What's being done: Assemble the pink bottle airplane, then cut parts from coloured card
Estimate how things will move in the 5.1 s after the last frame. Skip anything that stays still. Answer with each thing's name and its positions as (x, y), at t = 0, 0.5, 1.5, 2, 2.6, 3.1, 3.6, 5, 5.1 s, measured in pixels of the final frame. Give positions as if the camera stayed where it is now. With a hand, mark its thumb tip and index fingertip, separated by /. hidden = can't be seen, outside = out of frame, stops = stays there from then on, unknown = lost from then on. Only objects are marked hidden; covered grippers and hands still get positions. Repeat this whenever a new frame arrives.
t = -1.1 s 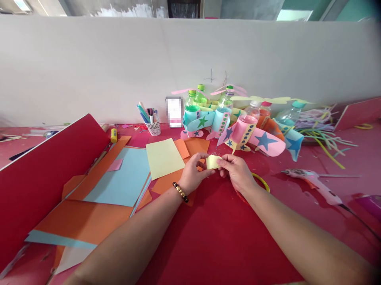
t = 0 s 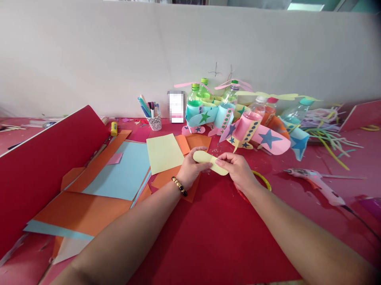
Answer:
small yellow rounded card cutout: (210, 162) (213, 164) (217, 163) (215, 163) (219, 165) (219, 171) (219, 170) (214, 163) (215, 162)
left hand: (214, 164)/(207, 150) (215, 164)/(208, 151) (216, 163)/(212, 168) (215, 165)/(213, 169) (215, 164)/(211, 168) (215, 164)/(213, 169) (215, 164)/(212, 170) (211, 158)/(207, 161) (211, 158)/(206, 161)

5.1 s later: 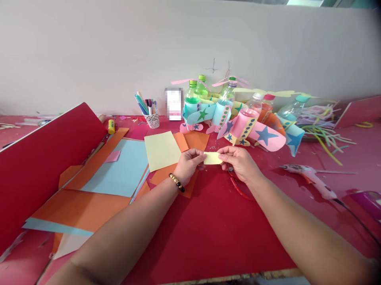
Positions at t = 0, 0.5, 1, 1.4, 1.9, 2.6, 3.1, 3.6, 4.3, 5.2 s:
small yellow rounded card cutout: (213, 158) (212, 157) (208, 167) (211, 159) (210, 160) (206, 161) (190, 149) (189, 149) (188, 150) (180, 143)
pale yellow card sheet: (163, 150) (163, 150) (163, 150) (165, 151) (171, 154) (168, 155) (170, 157) (169, 158) (168, 165) (146, 136)
orange card sheet: (193, 144) (193, 144) (193, 144) (193, 144) (193, 144) (193, 144) (193, 144) (193, 144) (193, 144) (167, 157)
left hand: (208, 155)/(203, 158) (207, 154)/(202, 157) (188, 139)/(187, 140) (194, 186)/(192, 167) (183, 175)/(182, 160) (174, 171)/(174, 164) (177, 172)/(174, 157) (178, 176)/(173, 167) (174, 188)/(174, 173) (135, 148)/(115, 125)
right hand: (217, 156)/(217, 155) (218, 156)/(221, 155) (214, 165)/(215, 162) (218, 159)/(219, 157) (216, 159)/(217, 156) (211, 160)/(212, 155) (194, 149)/(194, 145) (198, 143)/(198, 138) (187, 161)/(189, 146) (175, 149)/(186, 141)

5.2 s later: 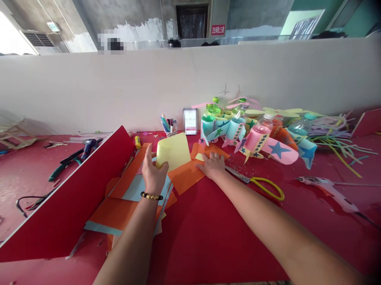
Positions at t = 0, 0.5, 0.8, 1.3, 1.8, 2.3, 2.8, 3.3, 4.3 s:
pale yellow card sheet: (173, 152) (189, 161) (215, 171) (236, 204) (240, 209) (241, 210) (242, 211) (244, 214) (252, 217)
scissors with red and yellow handles: (253, 183) (250, 180) (239, 169) stops
left hand: (166, 163)/(151, 145) (183, 168)/(177, 155) (205, 174)/(203, 170) (211, 176)/(218, 178) (220, 184)/(222, 185) (220, 184)/(222, 180) (219, 183)/(221, 183) (219, 183)/(220, 179) (219, 187)/(221, 185)
right hand: (195, 162)/(204, 154) (243, 183)/(243, 175) (249, 174)/(246, 170) (254, 190)/(244, 184) (249, 187)/(242, 185) (247, 184)/(238, 179) (247, 183)/(239, 178) (247, 183)/(242, 176) (250, 182)/(249, 180)

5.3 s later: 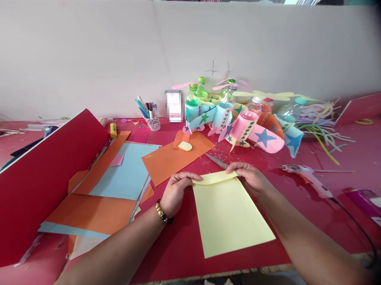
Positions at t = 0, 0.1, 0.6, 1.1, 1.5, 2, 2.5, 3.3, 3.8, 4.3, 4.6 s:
pale yellow card sheet: (226, 210) (226, 210) (219, 209) (217, 207) (219, 212) (216, 207) (214, 206) (218, 210) (217, 218) (211, 223) (215, 217)
left hand: (194, 181)/(201, 180) (193, 182)/(201, 182) (192, 177)/(197, 181) (202, 181)/(197, 175) (207, 185)/(204, 187) (203, 181)/(200, 184) (203, 181)/(199, 184) (204, 182)/(198, 182) (205, 185)/(203, 187) (206, 187)/(202, 192) (202, 185)/(197, 189)
right hand: (233, 174)/(230, 172) (233, 174)/(230, 173) (234, 177)/(226, 177) (233, 178)/(226, 179) (230, 179)/(221, 182) unknown

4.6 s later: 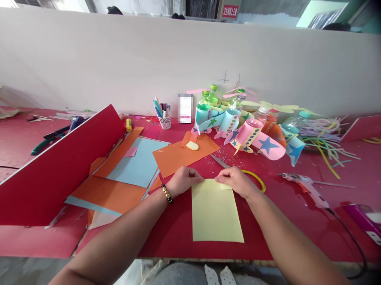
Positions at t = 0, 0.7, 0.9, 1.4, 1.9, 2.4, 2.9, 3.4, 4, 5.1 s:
pale yellow card sheet: (215, 210) (217, 204) (214, 201) (206, 189) (202, 200) (202, 200) (203, 203) (196, 202) (182, 173) (165, 157)
scissors with red and yellow handles: (243, 173) (243, 173) (243, 173) (243, 173) (243, 173) (243, 173) (243, 173) (243, 173) (239, 178) (205, 193)
left hand: (206, 180)/(201, 184) (201, 175)/(197, 180) (201, 172)/(197, 177) (197, 164)/(197, 167) (204, 176)/(203, 181) (204, 176)/(202, 180) (207, 180)/(205, 184) (202, 171)/(196, 179) (186, 149)/(182, 154) (160, 139)/(161, 136)
right hand: (214, 179)/(218, 184) (223, 173)/(227, 178) (224, 173)/(226, 177) (223, 168)/(223, 172) (216, 176)/(221, 185) (214, 180)/(219, 184) (215, 176)/(220, 179) (211, 181)/(221, 189) (243, 185)/(245, 178) (228, 176)/(207, 204)

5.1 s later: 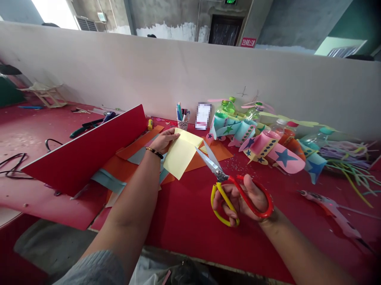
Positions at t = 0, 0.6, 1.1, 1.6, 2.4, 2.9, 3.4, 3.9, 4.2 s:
pale yellow card sheet: (182, 153) (184, 158) (186, 158) (185, 158) (210, 132) (210, 132) (211, 136) stops
scissors with red and yellow handles: (226, 180) (227, 178) (228, 178) (228, 178) (234, 172) stops
left hand: (181, 136)/(182, 133) (184, 140)/(185, 139) (185, 141)/(186, 140) (185, 142)/(185, 141) (218, 133)/(216, 136) (216, 134)/(215, 133) (218, 136)/(215, 135) stops
right hand: (246, 174)/(222, 199) (247, 170)/(220, 192) (248, 170)/(225, 194) (245, 170)/(224, 194) (239, 179)/(226, 184) (238, 179)/(226, 180) (240, 177)/(227, 181) (241, 177)/(230, 183) (241, 176)/(230, 183)

